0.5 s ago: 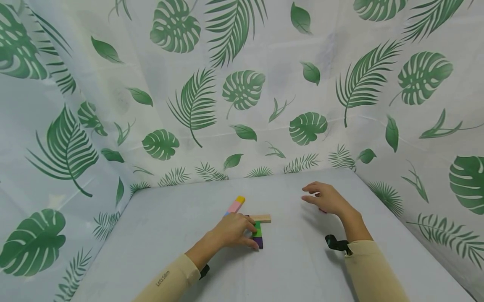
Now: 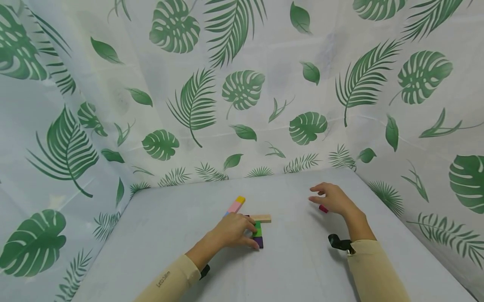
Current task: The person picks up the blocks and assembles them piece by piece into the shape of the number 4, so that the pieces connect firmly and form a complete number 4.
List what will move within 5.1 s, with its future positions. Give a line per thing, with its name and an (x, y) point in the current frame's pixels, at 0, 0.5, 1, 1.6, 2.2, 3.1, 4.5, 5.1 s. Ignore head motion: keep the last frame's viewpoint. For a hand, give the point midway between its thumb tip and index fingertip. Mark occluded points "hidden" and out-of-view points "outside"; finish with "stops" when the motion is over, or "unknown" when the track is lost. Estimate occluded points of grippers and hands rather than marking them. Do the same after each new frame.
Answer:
magenta rectangular block: (324, 208) (325, 206) (326, 205) (317, 202) (295, 202) (262, 202) (256, 207) (254, 208)
right hand: (317, 194) (330, 200) (335, 207) (327, 202) (304, 201) (271, 202) (265, 207) (264, 207)

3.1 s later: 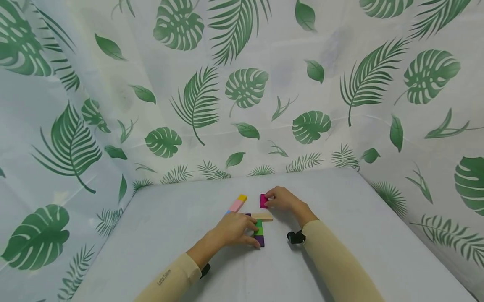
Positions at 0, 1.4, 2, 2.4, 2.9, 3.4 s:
magenta rectangular block: (264, 200) (257, 206) stops
right hand: (273, 201) (266, 205) stops

